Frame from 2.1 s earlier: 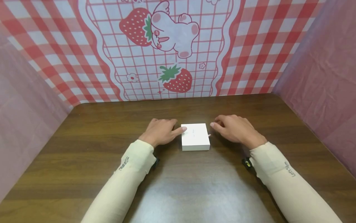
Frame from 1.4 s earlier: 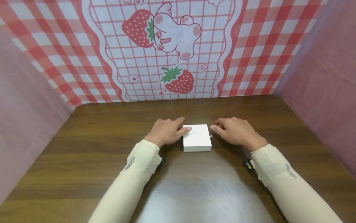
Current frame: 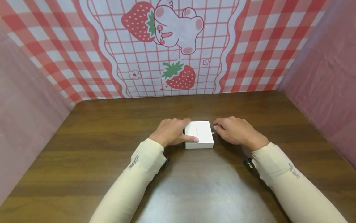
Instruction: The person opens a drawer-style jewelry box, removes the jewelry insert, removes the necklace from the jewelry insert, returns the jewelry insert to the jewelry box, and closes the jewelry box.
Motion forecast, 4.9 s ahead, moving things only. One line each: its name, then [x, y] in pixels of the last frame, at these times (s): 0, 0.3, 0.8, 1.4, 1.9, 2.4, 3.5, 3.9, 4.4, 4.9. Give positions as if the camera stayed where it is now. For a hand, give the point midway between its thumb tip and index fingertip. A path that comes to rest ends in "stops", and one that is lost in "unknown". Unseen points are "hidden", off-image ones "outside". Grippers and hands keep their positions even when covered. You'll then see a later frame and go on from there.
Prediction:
right hand: [216, 127] [215, 127] [215, 130] [215, 134] [215, 136] stops

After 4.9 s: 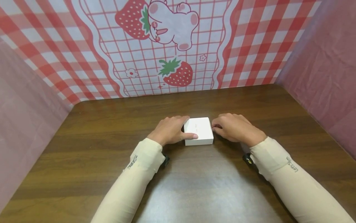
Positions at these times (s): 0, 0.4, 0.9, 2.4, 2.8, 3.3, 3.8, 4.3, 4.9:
right hand: [217, 131] [217, 131] [217, 131] [220, 130] [221, 130] [222, 130] stops

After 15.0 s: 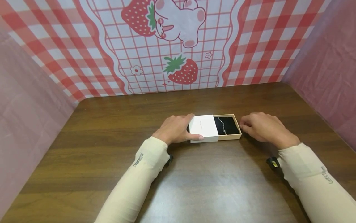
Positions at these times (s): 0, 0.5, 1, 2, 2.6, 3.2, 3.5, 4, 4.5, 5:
right hand: [243, 129] [244, 129] [243, 125] [242, 124] [242, 121] [239, 120] [237, 121] [233, 123] [230, 125] [228, 124]

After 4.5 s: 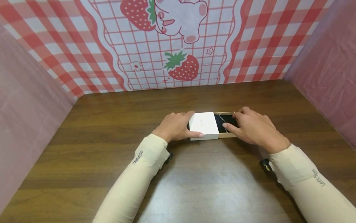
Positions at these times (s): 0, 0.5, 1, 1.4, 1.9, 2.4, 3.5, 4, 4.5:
right hand: [231, 123] [229, 122] [228, 123] [229, 126] [228, 126] [228, 127] stops

